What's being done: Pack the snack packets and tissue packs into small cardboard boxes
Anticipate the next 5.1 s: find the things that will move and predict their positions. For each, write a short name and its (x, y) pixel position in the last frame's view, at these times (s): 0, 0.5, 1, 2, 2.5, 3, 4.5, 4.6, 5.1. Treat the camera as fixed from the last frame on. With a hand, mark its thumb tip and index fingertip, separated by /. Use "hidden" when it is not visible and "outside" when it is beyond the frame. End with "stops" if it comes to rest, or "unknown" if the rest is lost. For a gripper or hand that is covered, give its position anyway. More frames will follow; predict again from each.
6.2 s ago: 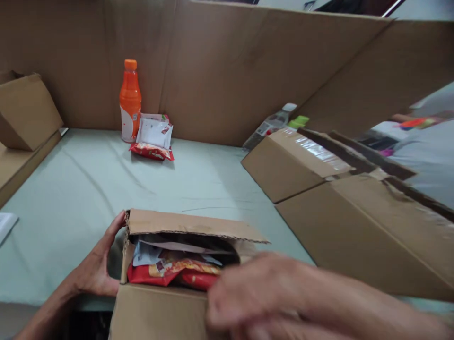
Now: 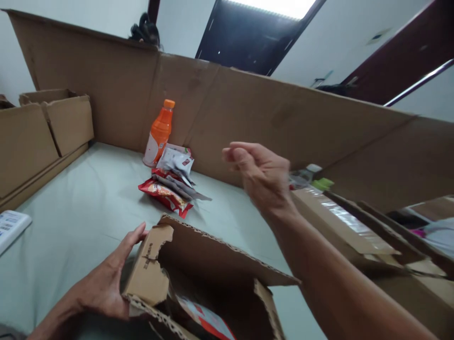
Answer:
small cardboard box with torn flap: (206, 288) (225, 330) (223, 304) (143, 237) (91, 145) (100, 133) stops
white and orange snack packet: (207, 319) (191, 323) (316, 206) (205, 175) (184, 169) stops
left hand: (146, 328)/(142, 225) (147, 331)/(151, 232) (161, 326)/(152, 224) (75, 268)/(79, 207) (85, 151)/(74, 145) unknown
right hand: (231, 152)/(225, 152) outside/(191, 319) (357, 221)/(344, 207) unknown

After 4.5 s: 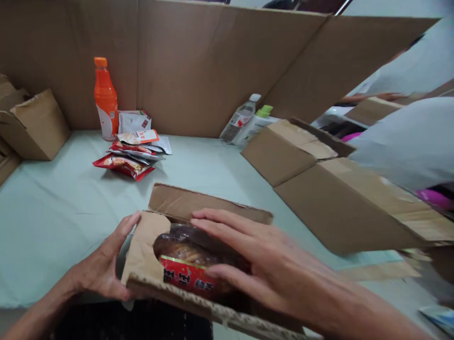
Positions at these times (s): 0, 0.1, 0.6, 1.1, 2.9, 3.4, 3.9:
cardboard box with notched flap: (206, 260) (198, 264) (189, 259) (192, 244) (0, 161) stops
small taped cardboard box: (351, 208) (351, 208) (351, 208) hidden (345, 202) (207, 225) (174, 262)
clear and red rice cracker bag: (192, 264) (192, 264) (183, 272) (250, 105) (150, 146) stops
red and dark snack packets: hidden hidden hidden hidden hidden (197, 223) (140, 125)
left hand: (142, 301)/(135, 212) (143, 306)/(137, 219) (143, 311)/(137, 219) (132, 312)/(123, 221) (95, 201)/(84, 181) (138, 256)/(120, 198) (129, 283)/(113, 206)
right hand: (212, 254)/(191, 230) (206, 254)/(186, 224) (202, 253)/(196, 268) (286, 81)/(291, 78) (359, 175)/(377, 186) (243, 253)/(233, 266) (194, 249)/(172, 226)

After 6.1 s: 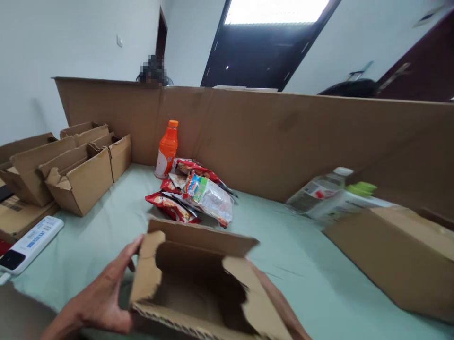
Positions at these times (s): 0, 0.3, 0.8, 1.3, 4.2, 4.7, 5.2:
small taped cardboard box: (202, 283) (102, 221) (129, 167) (134, 160) stops
cardboard box with raised flap: (397, 260) (397, 260) (397, 260) (397, 260) (273, 320) (278, 335) outside
purple tissue pack: hidden hidden hidden hidden hidden (274, 322) (271, 251)
left hand: (144, 324)/(140, 237) (92, 250)/(56, 216) (128, 178)/(117, 169) (154, 212)/(146, 197) outside/(192, 260) outside/(207, 262) outside/(201, 263)
right hand: (233, 273)/(217, 270) (191, 242)/(181, 246) (189, 254)/(183, 257) (231, 237)/(222, 230) unknown

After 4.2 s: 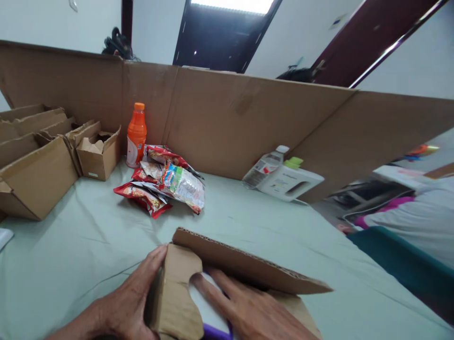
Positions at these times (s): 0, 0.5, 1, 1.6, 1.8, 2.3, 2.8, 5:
cardboard box with raised flap: (227, 293) (231, 322) (242, 324) (243, 293) (244, 294) (237, 320) (233, 330) (165, 266)
purple tissue pack: hidden (223, 315) (225, 230) (226, 197) stops
purple tissue pack: hidden hidden (252, 326) (252, 326) (252, 326) (242, 339) (429, 269) (227, 214)
left hand: outside/(160, 251) outside/(172, 251) outside/(167, 253) outside/(168, 251) outside/(169, 252) outside/(173, 253) outside/(171, 252) (120, 307)/(119, 224)

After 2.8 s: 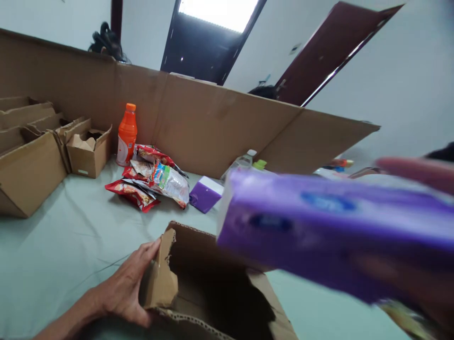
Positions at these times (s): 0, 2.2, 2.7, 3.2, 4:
cardboard box with raised flap: (213, 288) (161, 250) (158, 250) (166, 252) (165, 252)
purple tissue pack: (333, 231) (208, 206) stops
left hand: (159, 329)/(162, 240) (115, 292)/(112, 218) (119, 288)/(116, 221) (118, 288)/(115, 223) (118, 280)/(115, 221)
right hand: (322, 246)/(347, 173) (194, 255)/(191, 245) (168, 253)/(161, 260) unknown

